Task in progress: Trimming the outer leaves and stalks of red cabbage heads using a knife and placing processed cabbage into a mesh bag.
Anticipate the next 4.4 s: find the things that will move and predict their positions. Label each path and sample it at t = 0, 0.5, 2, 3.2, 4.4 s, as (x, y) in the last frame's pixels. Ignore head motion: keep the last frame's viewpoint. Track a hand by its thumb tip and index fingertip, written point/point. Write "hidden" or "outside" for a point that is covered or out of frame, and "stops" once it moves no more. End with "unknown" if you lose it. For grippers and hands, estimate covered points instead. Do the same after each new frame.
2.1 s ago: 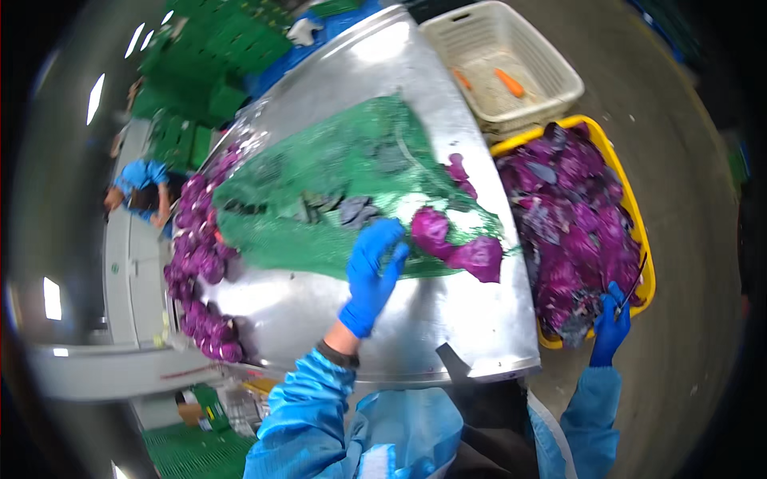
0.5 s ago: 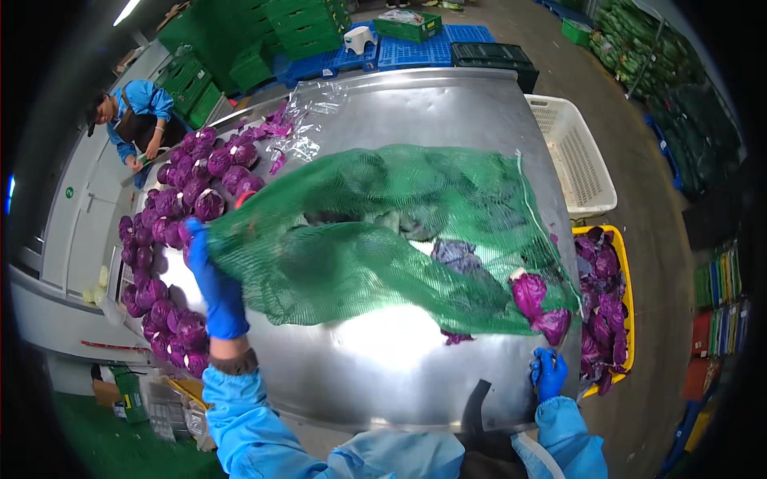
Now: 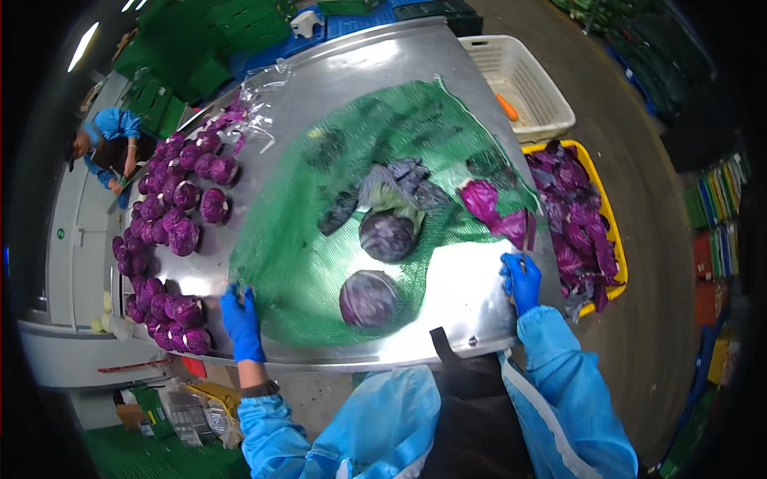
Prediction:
green mesh bag: (360, 210) (389, 208) stops
curved knife: (525, 245) (455, 309) (498, 325) (510, 295) hidden
red cabbage head: (369, 299) (398, 319) (490, 282) (486, 277) (510, 265)
left hand: (250, 288)/(238, 284) (391, 323)/(373, 297) (498, 308)/(499, 255) (504, 300)/(491, 250) (537, 293)/(512, 243)
right hand: (512, 260)/(509, 258) (435, 329)/(442, 293) (485, 355)/(477, 350) (507, 303)/(514, 303) (531, 288)/(539, 256)

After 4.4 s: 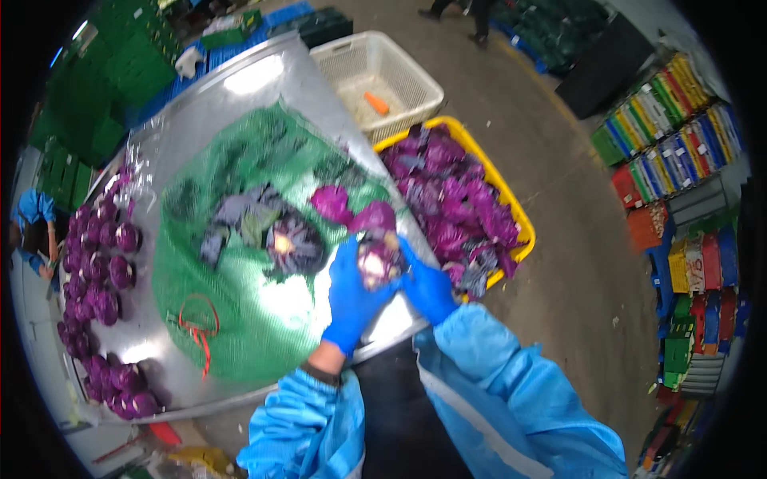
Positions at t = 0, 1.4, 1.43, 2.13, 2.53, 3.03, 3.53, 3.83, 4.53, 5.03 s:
curved knife: hidden (440, 219) (438, 221) (386, 230) (384, 235) (382, 242) (396, 247) (401, 261) (386, 229) (385, 263)
red cabbage head: (379, 260) (366, 286) (368, 287) (383, 281) (372, 281) (366, 284) (365, 286) (373, 281) (380, 286) (371, 291)
left hand: (403, 282)/(358, 241) (383, 305)/(341, 262) (383, 307)/(347, 259) (392, 300)/(353, 255) (388, 300)/(339, 257) (378, 300)/(339, 255) (368, 305)/(341, 249) (395, 297)/(339, 259) (395, 306)/(349, 263) (384, 313)/(346, 263)
right hand: (404, 276)/(402, 243) (436, 233)/(443, 226) (428, 236)/(437, 221) (382, 249)/(389, 242) (385, 264)/(395, 252) (378, 276)/(380, 263) (390, 266)/(389, 241) (387, 275)/(388, 251) (394, 246)/(405, 238) (382, 286)/(389, 264)

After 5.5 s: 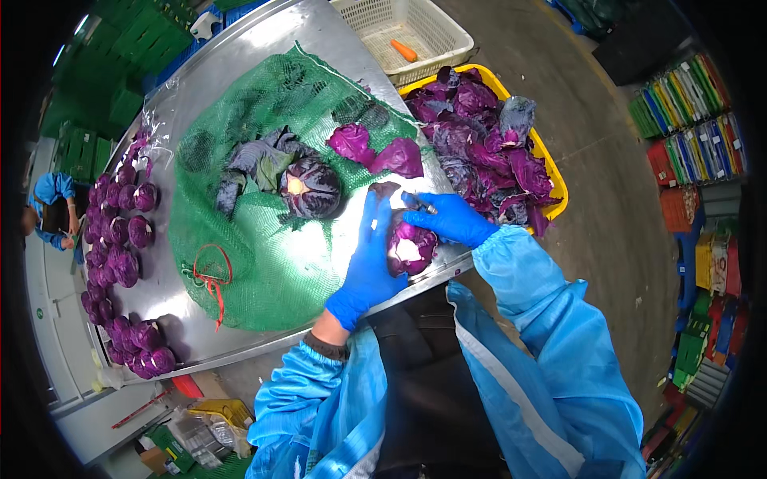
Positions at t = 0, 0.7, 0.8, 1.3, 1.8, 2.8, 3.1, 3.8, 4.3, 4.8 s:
curved knife: (413, 202) (438, 190) (433, 201) (445, 201) (448, 205) (433, 223) (428, 229) (406, 212) (415, 211) (383, 232)
red cabbage head: (410, 245) (388, 240) (386, 239) (384, 238) (404, 232) (394, 246) (387, 242) (397, 263) (398, 254) (389, 261)
left hand: (417, 270)/(389, 201) (402, 263)/(364, 212) (396, 257)/(359, 209) (382, 251)/(356, 209) (420, 253)/(369, 204) (408, 274)/(359, 222) (402, 274)/(355, 217) (401, 296)/(372, 232) (417, 275)/(366, 226) (400, 288)/(370, 234)
right hand: (414, 210)/(414, 193) (437, 214)/(435, 195) (424, 219)/(426, 190) (448, 219)/(447, 194) (437, 215)/(442, 196) (408, 217)/(427, 187) (420, 244)/(429, 220) (404, 227)/(400, 195) (406, 226)/(406, 210) (407, 239)/(403, 230)

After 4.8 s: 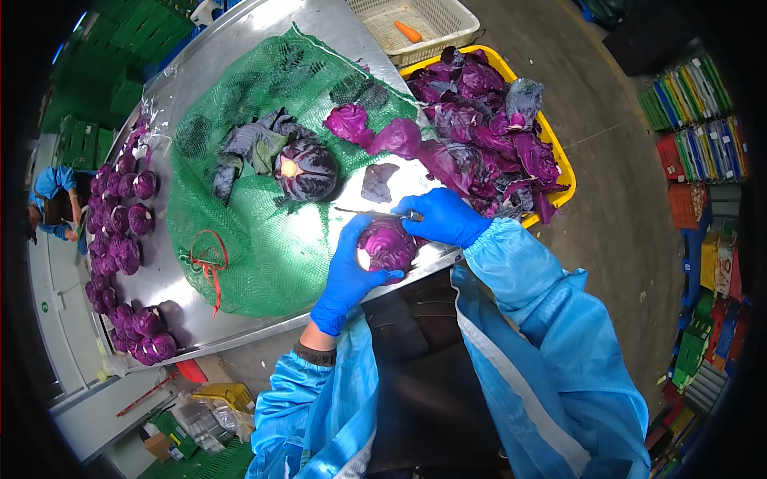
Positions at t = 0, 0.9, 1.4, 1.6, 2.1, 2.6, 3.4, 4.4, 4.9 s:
curved knife: (381, 214) (461, 170) (397, 197) (363, 185) (403, 209) (387, 225) (406, 229) (412, 211) (408, 201)
red cabbage head: (387, 245) (354, 233) (366, 228) (371, 246) (381, 255) (387, 267) (390, 272) (386, 272) (348, 255)
left hand: (398, 274)/(368, 217) (328, 241)/(340, 219) (357, 244)/(346, 201) (368, 265)/(358, 209) (387, 278)/(377, 217) (389, 294)/(373, 215) (389, 294)/(384, 229) (389, 294)/(379, 229) (357, 304)/(319, 210)
right hand: (406, 223)/(402, 213) (449, 180)/(455, 160) (385, 216)/(373, 183) (390, 229)/(380, 205) (397, 236)/(400, 219) (392, 246)/(382, 230) (411, 267)/(404, 232) (412, 219)/(406, 206) (396, 205)/(390, 203)

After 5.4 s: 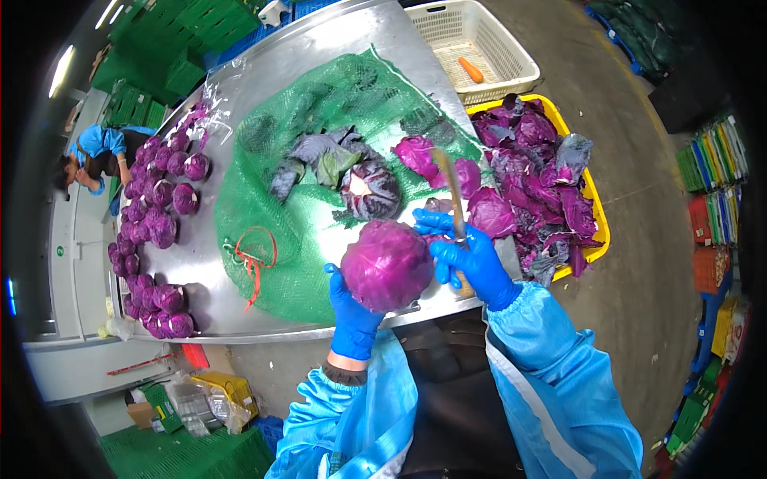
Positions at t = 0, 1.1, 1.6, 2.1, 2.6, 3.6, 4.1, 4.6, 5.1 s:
curved knife: (454, 204) (442, 230) (413, 207) (343, 235) (424, 227) (502, 238) (461, 248) (459, 235) (474, 221)
red cabbage head: (387, 265) (399, 261) (366, 293) (308, 301) (362, 260) (461, 262) (459, 252) (462, 252) (453, 259)
left hand: (324, 265)/(362, 239) (388, 312)/(363, 217) (319, 281)/(358, 241) (261, 295)/(298, 262) (316, 295)/(320, 226) (468, 291)/(451, 228) (470, 276)/(437, 222) (472, 275)/(442, 223) (465, 286)/(433, 230)
right hand: (430, 252)/(423, 218) (450, 260)/(428, 265) (401, 255)/(379, 229) (330, 267)/(328, 252) (411, 256)/(400, 243) (485, 243)/(499, 218) (471, 274)/(488, 237) (471, 261)/(479, 234) (466, 222)/(474, 215)

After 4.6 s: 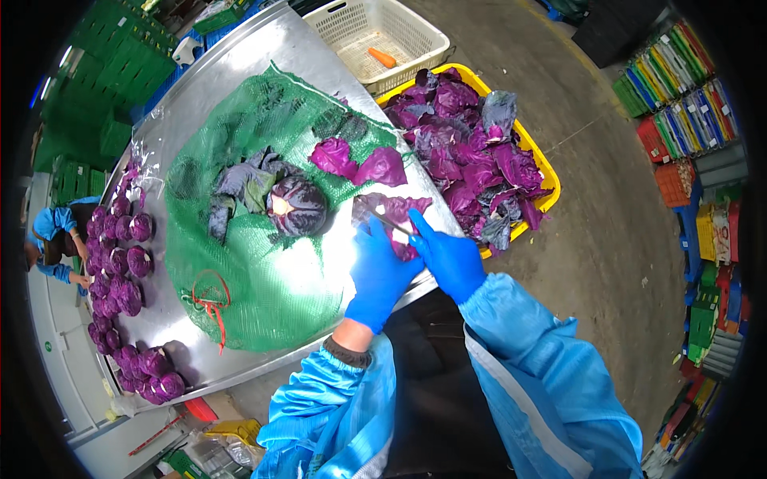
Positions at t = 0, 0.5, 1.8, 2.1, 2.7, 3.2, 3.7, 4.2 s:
curved knife: (393, 224) (406, 205) (405, 207) (406, 207) (409, 206) (370, 229) (363, 223) hidden
red cabbage head: (401, 239) (393, 249) (358, 254) (344, 257) (373, 248) (372, 239) (373, 242) (383, 256)
purple cabbage leaf: (398, 207) (395, 209) (413, 202) (409, 183) (387, 163) (387, 163) (387, 163) hidden
purple cabbage leaf: hidden hidden (397, 239) (403, 236) (416, 189) (416, 189) (416, 189) hidden
left hand: (419, 259)/(373, 217) (414, 272)/(365, 226) (365, 257)/(333, 237) (333, 268)/(319, 242) (393, 258)/(342, 232) (394, 245)/(352, 221) (391, 247)/(351, 219) (398, 272)/(353, 231)
right hand: (412, 245)/(413, 217) (396, 209)/(405, 199) (396, 225)/(403, 220) (415, 209)/(414, 201) (408, 243)/(405, 231) (393, 243)/(392, 207) (383, 231)/(384, 212) (385, 181)/(395, 175)

